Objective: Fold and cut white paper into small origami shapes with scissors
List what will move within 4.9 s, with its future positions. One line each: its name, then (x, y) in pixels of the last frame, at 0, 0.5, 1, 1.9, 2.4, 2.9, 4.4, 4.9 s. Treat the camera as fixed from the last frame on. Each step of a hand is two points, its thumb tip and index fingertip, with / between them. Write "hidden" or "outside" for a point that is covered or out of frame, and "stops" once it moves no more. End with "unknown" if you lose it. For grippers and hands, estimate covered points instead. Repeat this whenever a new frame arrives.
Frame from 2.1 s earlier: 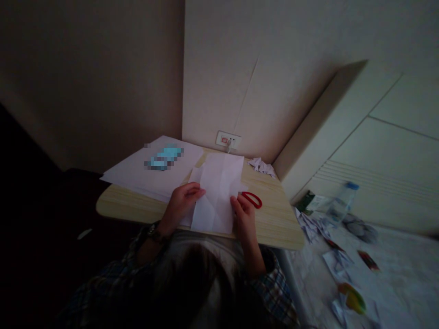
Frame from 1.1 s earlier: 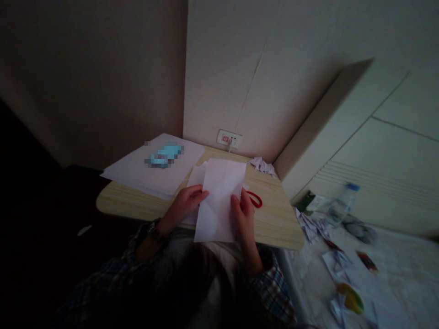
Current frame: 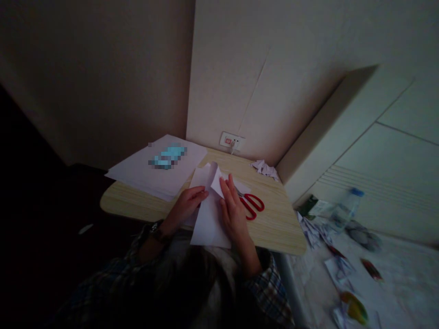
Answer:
left hand: (212, 193)/(206, 200) (205, 189)/(206, 194) (208, 190)/(210, 190) (211, 192)/(210, 187) (213, 196)/(210, 201) (217, 202)/(212, 206) (212, 195)/(208, 206) (213, 194)/(209, 206)
right hand: (222, 199)/(221, 179) (223, 202)/(214, 186) (231, 200)/(226, 181) (229, 207)/(220, 186) (223, 199)/(226, 185) (223, 198)/(223, 196) (222, 180)/(229, 187) (220, 180)/(228, 188)

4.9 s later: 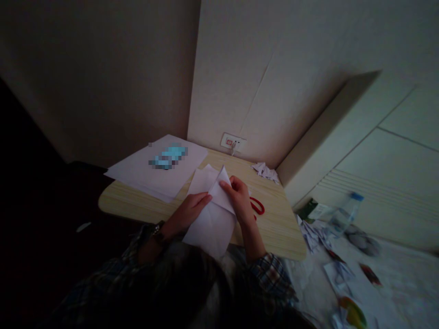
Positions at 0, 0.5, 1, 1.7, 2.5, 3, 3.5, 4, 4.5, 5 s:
folded white paper sheet: (214, 216) (214, 215) (211, 211) (209, 210) (210, 214) (212, 215) (212, 215) (211, 214) (204, 203) (207, 195)
left hand: (214, 196)/(209, 208) (214, 196)/(206, 208) (209, 192)/(201, 204) (205, 190)/(198, 203) (207, 192)/(200, 204) (210, 194)/(201, 206) (211, 195)/(203, 207) (207, 191)/(198, 203) (201, 185)/(194, 197) (200, 182)/(194, 192)
right hand: (221, 182)/(229, 190) (220, 183)/(230, 191) (223, 184)/(224, 192) (222, 189)/(230, 203) (216, 191)/(217, 187) (221, 172)/(224, 180) (224, 168)/(221, 177) (222, 183)/(228, 198) (223, 191)/(225, 204) (227, 192)/(228, 207)

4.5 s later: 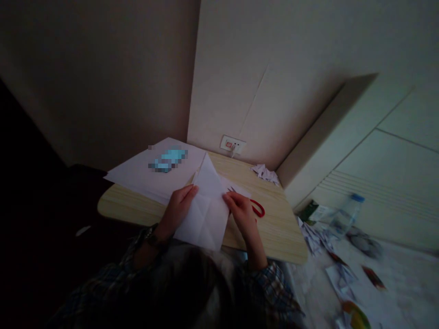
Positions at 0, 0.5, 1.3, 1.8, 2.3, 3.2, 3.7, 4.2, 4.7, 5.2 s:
folded white paper sheet: (204, 207) (207, 198) (208, 202) (209, 201) (216, 202) (227, 200) (221, 202) (210, 212) (211, 209) (222, 211)
left hand: (201, 188)/(194, 200) (200, 185)/(194, 195) (202, 187)/(194, 198) (203, 187)/(197, 198) (204, 188)/(202, 185) (215, 192)/(212, 194) (214, 189)/(209, 200) (206, 183)/(217, 189) (202, 181)/(212, 186) (209, 187)/(214, 190)
right hand: (223, 194)/(225, 207) (227, 195)/(228, 210) (229, 197)/(231, 211) (227, 198)/(228, 212) (237, 193)/(234, 204) (250, 190)/(247, 190) (248, 200)/(237, 191) (241, 206)/(224, 198) (263, 194)/(258, 178) (239, 196)/(238, 201)

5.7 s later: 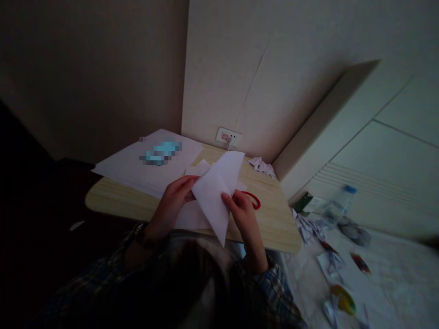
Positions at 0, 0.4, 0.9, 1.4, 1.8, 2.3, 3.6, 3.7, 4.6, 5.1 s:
folded white paper sheet: (217, 192) (212, 195) (213, 199) (212, 200) (213, 190) (213, 191) (212, 194) (212, 195) (217, 202) (214, 197)
left hand: (199, 180)/(202, 181) (196, 176)/(208, 182) (204, 188)/(207, 183) (201, 188)/(203, 184) (187, 156)/(181, 148) (198, 164)/(207, 168) (209, 190)/(210, 187) (210, 191)/(211, 189) (214, 207)/(214, 190) (210, 196)/(208, 179)
right hand: (222, 195)/(220, 199) (219, 199)/(223, 209) (217, 200)/(219, 210) (215, 202)/(220, 215) (222, 196)/(228, 209) (222, 196)/(221, 205) (223, 196)/(222, 200) (226, 196)/(228, 188) (229, 187)/(229, 191) (227, 189)/(228, 192)

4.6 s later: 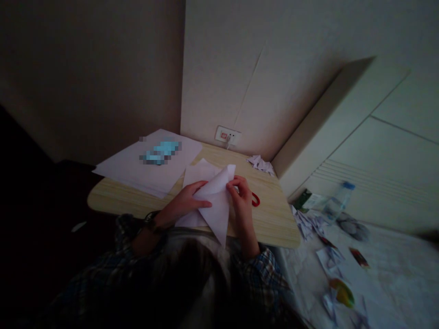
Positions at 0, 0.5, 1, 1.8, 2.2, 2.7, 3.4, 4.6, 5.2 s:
folded white paper sheet: (217, 199) (214, 195) (214, 196) (215, 183) (217, 181) (216, 179) (216, 185) (213, 190) (211, 207)
left hand: (214, 204)/(214, 188) (210, 194)/(208, 178) (209, 187)/(208, 179) (203, 179)/(207, 179) (202, 181)/(203, 180) (195, 174)/(197, 176) (196, 176)/(200, 178) (212, 172)/(212, 175) (214, 188)/(211, 196)
right hand: (229, 185)/(229, 189) (227, 187)/(228, 190) (227, 187)/(229, 189) (223, 188)/(226, 194) (227, 187)/(228, 191) (223, 188)/(225, 196) (223, 189)/(224, 195) (228, 183)/(229, 191) (218, 189)/(218, 198)

